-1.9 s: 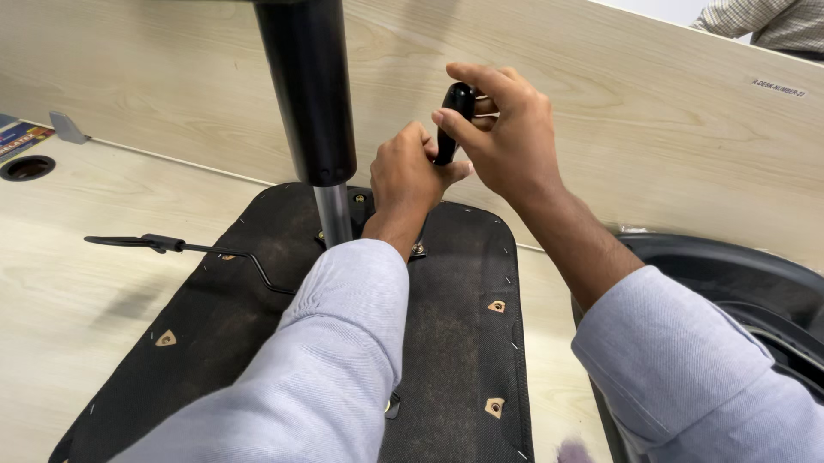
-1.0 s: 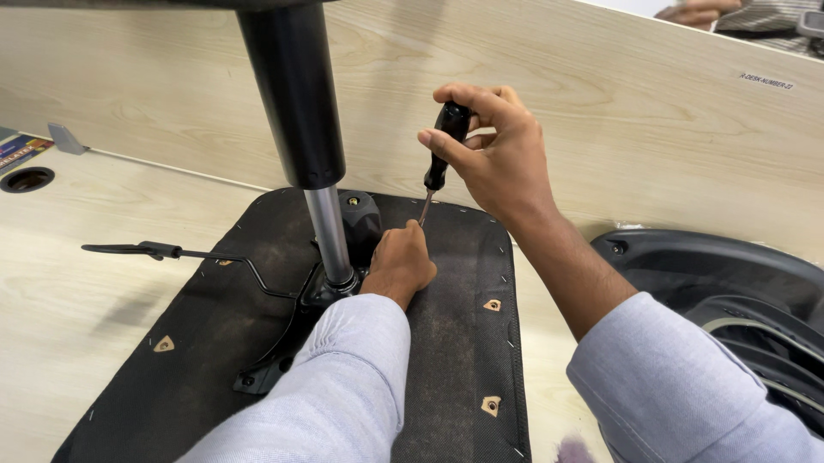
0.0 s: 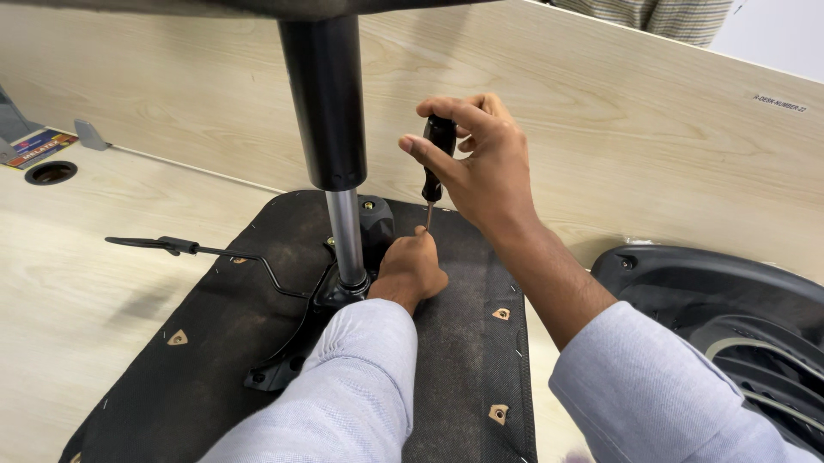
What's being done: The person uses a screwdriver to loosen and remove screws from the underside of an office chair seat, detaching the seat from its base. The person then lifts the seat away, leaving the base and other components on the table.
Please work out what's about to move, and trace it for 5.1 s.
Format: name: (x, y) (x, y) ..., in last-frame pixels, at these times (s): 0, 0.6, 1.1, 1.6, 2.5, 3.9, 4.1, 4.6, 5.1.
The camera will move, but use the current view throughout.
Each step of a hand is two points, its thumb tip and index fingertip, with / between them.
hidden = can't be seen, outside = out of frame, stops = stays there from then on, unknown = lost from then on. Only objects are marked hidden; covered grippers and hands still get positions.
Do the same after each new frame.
black-handled screwdriver: (433, 184) (440, 187) (445, 187) (451, 190) (447, 187) stops
right hand: (415, 150)/(426, 119) (424, 151)/(439, 116) (437, 152)/(444, 119) (455, 152)/(462, 110) (442, 147)/(455, 104) (441, 148)/(436, 105) (423, 152)/(435, 113) (454, 156)/(449, 102) (442, 157)/(449, 116)

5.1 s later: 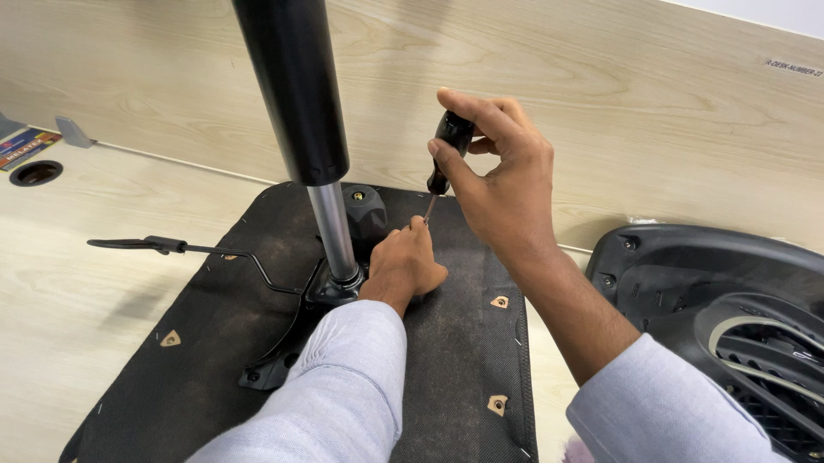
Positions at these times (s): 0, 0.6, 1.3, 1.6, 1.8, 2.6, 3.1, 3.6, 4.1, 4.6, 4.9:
black-handled screwdriver: (439, 180) (446, 178) (455, 179) (435, 185) (432, 185) (444, 174) (447, 171) (437, 174) (435, 176) (451, 176) (455, 173)
left hand: (436, 272)/(415, 234) (434, 270)/(419, 237) (442, 275)/(420, 222) (445, 269)/(417, 216) (446, 269)/(419, 215) (446, 272)/(423, 217) (442, 275)/(423, 221) (445, 279)/(422, 222) (445, 278)/(420, 221) (437, 275)/(421, 226) (433, 275)/(420, 232)
right hand: (433, 143)/(438, 97) (443, 138)/(455, 100) (467, 143)/(483, 90) (415, 156)/(434, 111) (415, 149)/(427, 100) (444, 147)/(448, 80) (443, 130)/(464, 72) (423, 136)/(431, 101) (421, 139)/(431, 106) (450, 138)/(463, 97) (474, 138)/(476, 90)

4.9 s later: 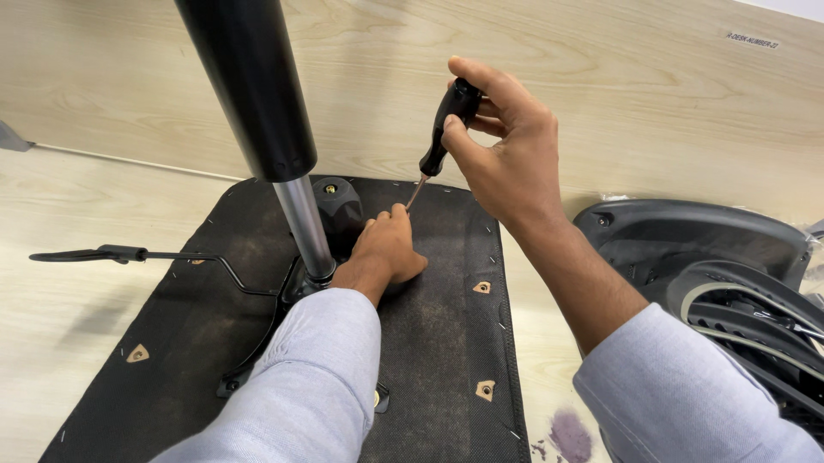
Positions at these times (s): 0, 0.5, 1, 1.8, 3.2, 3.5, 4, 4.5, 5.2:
black-handled screwdriver: (434, 158) (434, 157) (431, 157) (414, 161) (423, 157) stops
left hand: (416, 264)/(401, 221) (410, 263)/(400, 223) (415, 262)/(398, 220) (419, 266)/(393, 220) (426, 264)/(389, 203) (423, 264)/(395, 221) stops
right hand: (454, 121)/(454, 69) (445, 121)/(459, 61) (433, 110)/(445, 65) (399, 129)/(403, 74) (412, 114)/(418, 73) (439, 110)/(442, 45) (427, 103)/(430, 51) (431, 106)/(441, 53) (430, 105)/(436, 54)

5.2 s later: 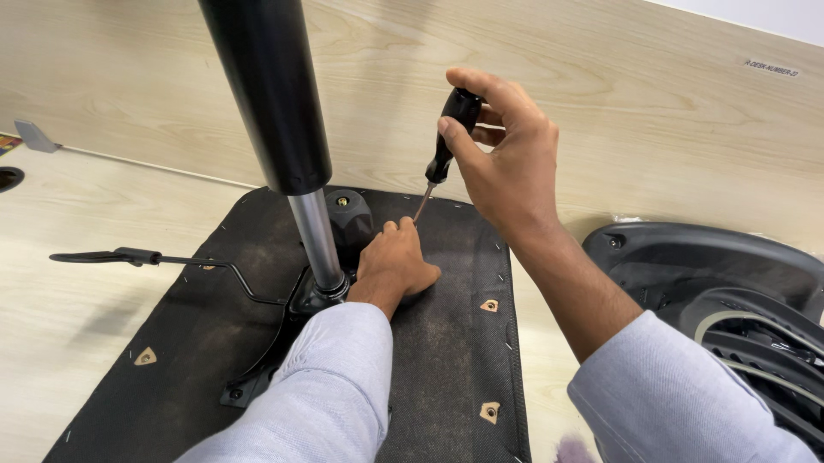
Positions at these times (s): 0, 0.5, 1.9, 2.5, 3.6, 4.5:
left hand: (429, 276)/(406, 236) (430, 272)/(407, 234) (420, 262)/(409, 230) (423, 268)/(409, 232) (422, 261)/(409, 225) (419, 254)/(405, 227)
right hand: (443, 122)/(450, 73) (435, 127)/(446, 85) (421, 114)/(430, 74) (425, 118)/(433, 72) (412, 111)/(419, 75) (398, 129)/(408, 73)

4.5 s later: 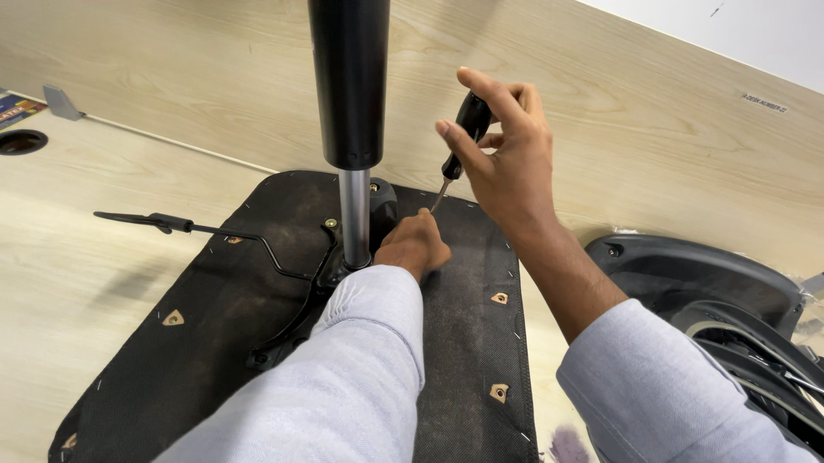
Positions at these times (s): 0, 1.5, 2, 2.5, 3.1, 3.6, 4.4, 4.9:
black-handled screwdriver: (455, 163) (460, 156) (463, 156) (490, 169) (543, 245) (522, 260) (550, 280) (531, 245)
left hand: (433, 249)/(421, 223) (432, 245)/(421, 218) (433, 248)/(422, 222) (430, 246)/(428, 225) (431, 219)/(436, 212) (419, 224)/(421, 217) (424, 222)/(429, 211) (426, 229)/(431, 227)
right hand: (444, 125)/(460, 75) (479, 110)/(483, 61) (477, 112)/(486, 59) (497, 130)/(528, 97) (609, 237)/(598, 251) (578, 262)/(575, 279) (599, 306)/(582, 310) (538, 268)/(544, 271)

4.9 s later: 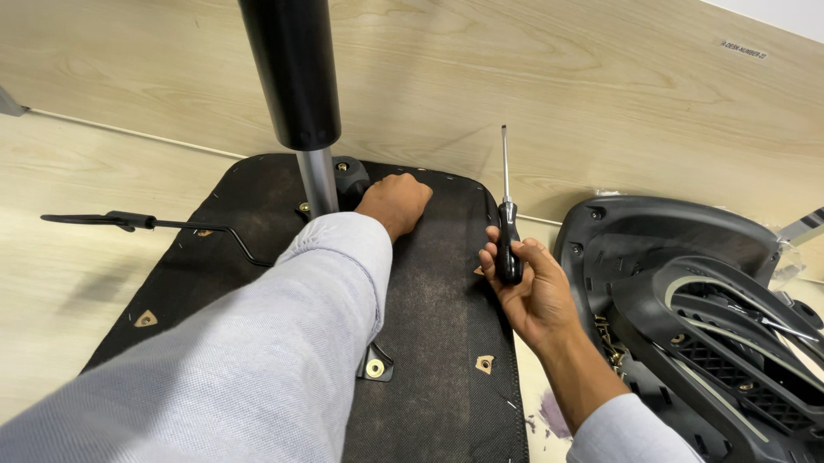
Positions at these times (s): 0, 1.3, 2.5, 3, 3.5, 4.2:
black-handled screwdriver: (507, 219) (482, 222) (478, 225) stops
left hand: (402, 209)/(407, 207) (398, 194)/(404, 189) (405, 203)/(401, 195) (402, 201)/(409, 187) (408, 186)/(406, 183) (400, 217)/(399, 205)
right hand: (515, 242)/(522, 244) (499, 247)/(506, 253) (505, 246)/(502, 251) (501, 247)/(501, 251) stops

